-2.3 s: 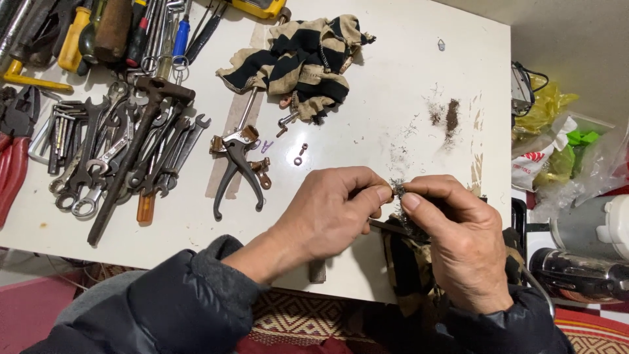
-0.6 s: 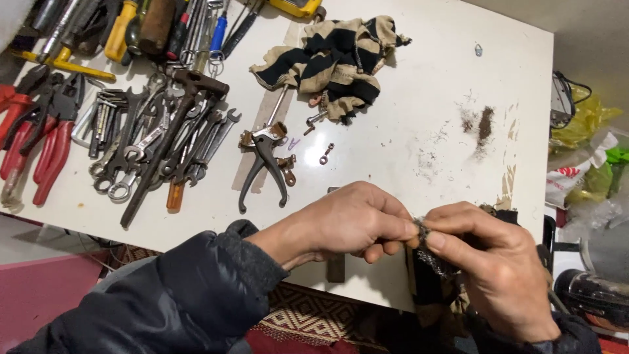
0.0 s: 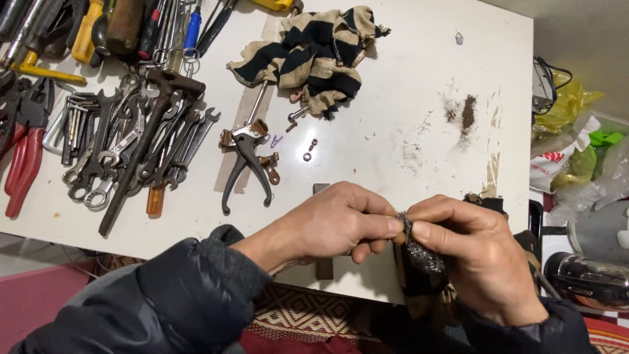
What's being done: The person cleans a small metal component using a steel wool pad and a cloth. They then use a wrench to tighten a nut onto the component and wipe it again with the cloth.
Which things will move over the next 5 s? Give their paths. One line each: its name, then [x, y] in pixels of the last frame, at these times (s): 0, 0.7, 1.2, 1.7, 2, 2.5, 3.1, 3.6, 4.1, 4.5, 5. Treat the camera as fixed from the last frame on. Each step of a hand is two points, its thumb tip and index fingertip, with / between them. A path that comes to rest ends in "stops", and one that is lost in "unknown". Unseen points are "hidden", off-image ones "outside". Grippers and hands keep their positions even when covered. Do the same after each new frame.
steel wool pad: [423, 253] [449, 196] [440, 186] [434, 186] [432, 185] hidden hidden hidden hidden hidden [461, 191]
small steel bolt: [403, 223] hidden hidden hidden hidden hidden [277, 146] stops
metal hand clipper with curved handles: [246, 151] [246, 151] [246, 151] [246, 151] [246, 151] [239, 144] [239, 141] [233, 146] stops
left hand: [403, 226]/[399, 243] [312, 137]/[309, 143] [271, 135]/[283, 140] [278, 122]/[275, 119] [258, 127]/[240, 123] [259, 163]/[269, 165] [243, 153]/[250, 156] [252, 187]/[261, 191] [260, 192]/[265, 190] [275, 171]/[285, 171] [274, 152]/[291, 152]
right hand: [415, 231]/[407, 224] [428, 195]/[434, 186] [425, 189]/[433, 178] [422, 189]/[431, 186] [414, 190]/[429, 177] [395, 198]/[407, 182] [396, 201]/[408, 189] [398, 207]/[408, 194] [396, 213]/[406, 194] [398, 214]/[405, 194] [403, 214]/[410, 195]

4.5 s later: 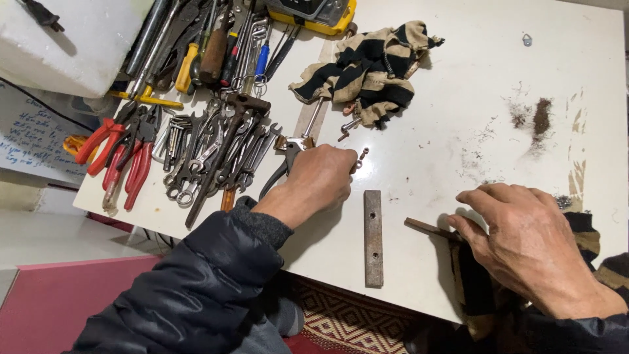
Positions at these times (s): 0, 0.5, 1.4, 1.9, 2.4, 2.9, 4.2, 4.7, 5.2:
black and beige striped cloth: [493, 287] [493, 287] [493, 287] [493, 287] [493, 287] [493, 287] [541, 274] [512, 290] [497, 257]
short rusty screw: hidden hidden hidden hidden hidden hidden [451, 223] [459, 233] hidden
left hand: [329, 177]/[338, 177] [329, 160]/[344, 160] [347, 129]/[343, 110] [345, 120]/[340, 122] [333, 130]/[339, 127] [336, 129]/[339, 124] [450, 234]/[453, 222] [455, 233]/[466, 228] [455, 247]/[465, 226]
right hand: [454, 222]/[463, 202] [460, 222]/[468, 202] [490, 219]/[489, 203] [481, 223]/[486, 203] [477, 226]/[481, 201] [475, 223]/[482, 206] [493, 322]/[500, 282] [524, 295]/[528, 285] [496, 283]/[489, 240]

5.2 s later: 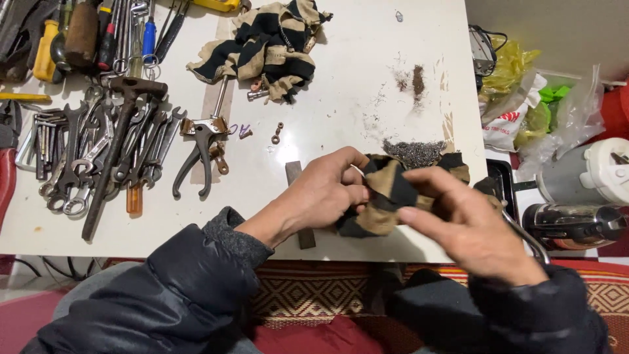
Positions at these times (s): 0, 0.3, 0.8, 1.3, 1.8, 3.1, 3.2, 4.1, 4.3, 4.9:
black and beige striped cloth: [398, 195] [402, 188] [388, 174] [361, 195] [383, 200] [429, 195] [428, 195] [456, 195] stops
small rusty nut: [277, 131] [277, 131] [277, 131] [277, 131] [277, 131] [277, 131] [277, 131] hidden hidden [342, 154]
left hand: [366, 195]/[372, 176] [372, 189]/[376, 168] [366, 164]/[373, 152] [373, 180]/[373, 175] [356, 172]/[360, 181] [260, 178]/[263, 184] [258, 170]/[256, 182] [277, 132]/[267, 141] [274, 129]/[270, 141] [341, 149]/[344, 150]
right hand: [400, 215]/[391, 183] [394, 199]/[399, 180] [417, 179]/[411, 159] [382, 203]/[383, 172] [400, 192]/[395, 173] [408, 229]/[394, 219] [405, 226]/[398, 208] [383, 217]/[394, 176] [378, 209]/[390, 174] [363, 173]/[353, 162]

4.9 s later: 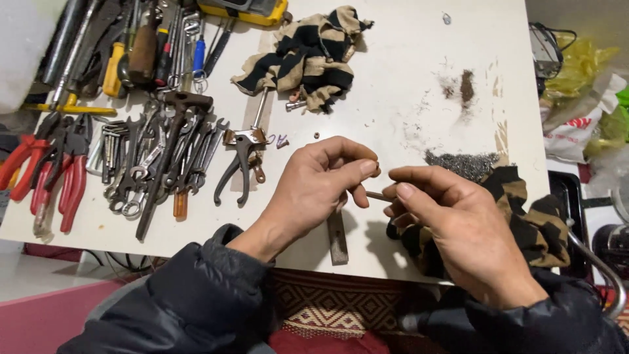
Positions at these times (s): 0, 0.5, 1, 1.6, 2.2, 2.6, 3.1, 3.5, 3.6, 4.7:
small steel bolt: [283, 144] [283, 144] [283, 144] hidden hidden [337, 151] [384, 182] [386, 183] [389, 185] [396, 182]
small rusty nut: [376, 170] [390, 187] [391, 188] [412, 186] [416, 183] [406, 184] [392, 184] [392, 186] [396, 187] [402, 184]
left hand: [376, 165]/[379, 165] [387, 190]/[396, 184] [387, 192]/[394, 183] [303, 122]/[304, 113] [271, 139]/[282, 149] [336, 142]/[345, 139] [376, 180]/[381, 176] [378, 181]/[384, 179] [380, 182]/[386, 179] [383, 182]/[388, 172]
right hand: [399, 190]/[389, 177] [395, 192]/[395, 184] [396, 192]/[392, 190] [416, 184]/[416, 183] [419, 186]/[417, 175] [397, 192]/[405, 186] [386, 192]/[394, 184] [390, 194]/[395, 183] [393, 193]/[396, 185] [409, 182]/[394, 188]

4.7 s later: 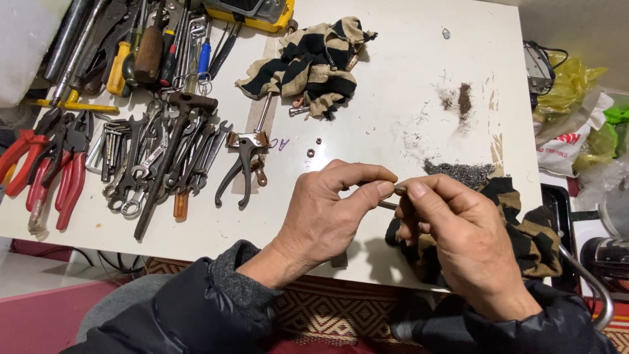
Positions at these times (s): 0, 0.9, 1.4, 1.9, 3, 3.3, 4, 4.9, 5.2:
small steel bolt: [399, 188] [397, 191] [397, 191] [397, 186] [406, 187] [412, 184] [394, 191] stops
dark open-ended wrench: hidden hidden hidden hidden hidden hidden hidden [199, 158] [208, 172]
left hand: [388, 187]/[392, 178] [388, 187]/[396, 185] [388, 187]/[397, 184] [388, 180]/[397, 178] [371, 187]/[385, 157] [211, 123]/[212, 129] [194, 145]/[203, 149] [208, 140]/[216, 134] [219, 151]/[230, 143]
right hand: [412, 187]/[397, 194] [406, 202]/[409, 187] [408, 197]/[406, 191] [410, 191]/[401, 182] [427, 180]/[423, 193] [431, 178]/[424, 187] [407, 200]/[409, 187] stops

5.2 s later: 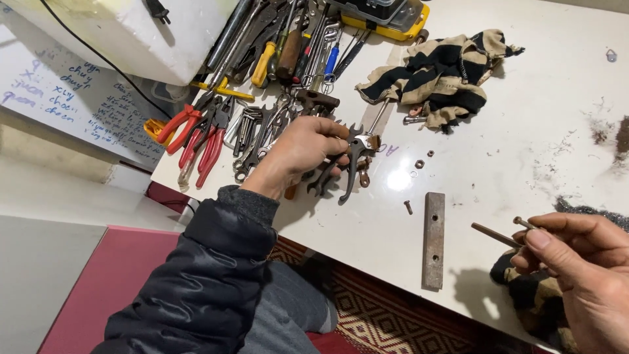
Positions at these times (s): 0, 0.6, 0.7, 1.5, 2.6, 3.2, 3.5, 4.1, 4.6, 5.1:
small steel bolt: [524, 223] [538, 220] [538, 221] [533, 222] [528, 224] [520, 225] [504, 232] [497, 229] [491, 229] [491, 228]
dark open-ended wrench: [334, 160] [377, 215] stops
silver open-ended wrench: hidden hidden hidden hidden [321, 146] [376, 185] [409, 207] [429, 247] [435, 257] [445, 253]
left hand: [341, 144]/[349, 138] [372, 214]/[382, 215] [373, 214]/[382, 212] [316, 149]/[324, 140] [331, 104]/[334, 89] [385, 184]/[394, 157] [418, 214]/[422, 160] [455, 227]/[469, 211] [465, 239]/[482, 223] [471, 238]/[488, 222]
right hand: [534, 234]/[537, 223] [549, 230]/[545, 220] [548, 229]/[545, 220] [546, 229]/[543, 219] [538, 230]/[538, 219] [533, 233]/[533, 222] [509, 240]/[511, 226] [499, 245]/[503, 233] [489, 244]/[489, 233] [496, 243]/[499, 237]

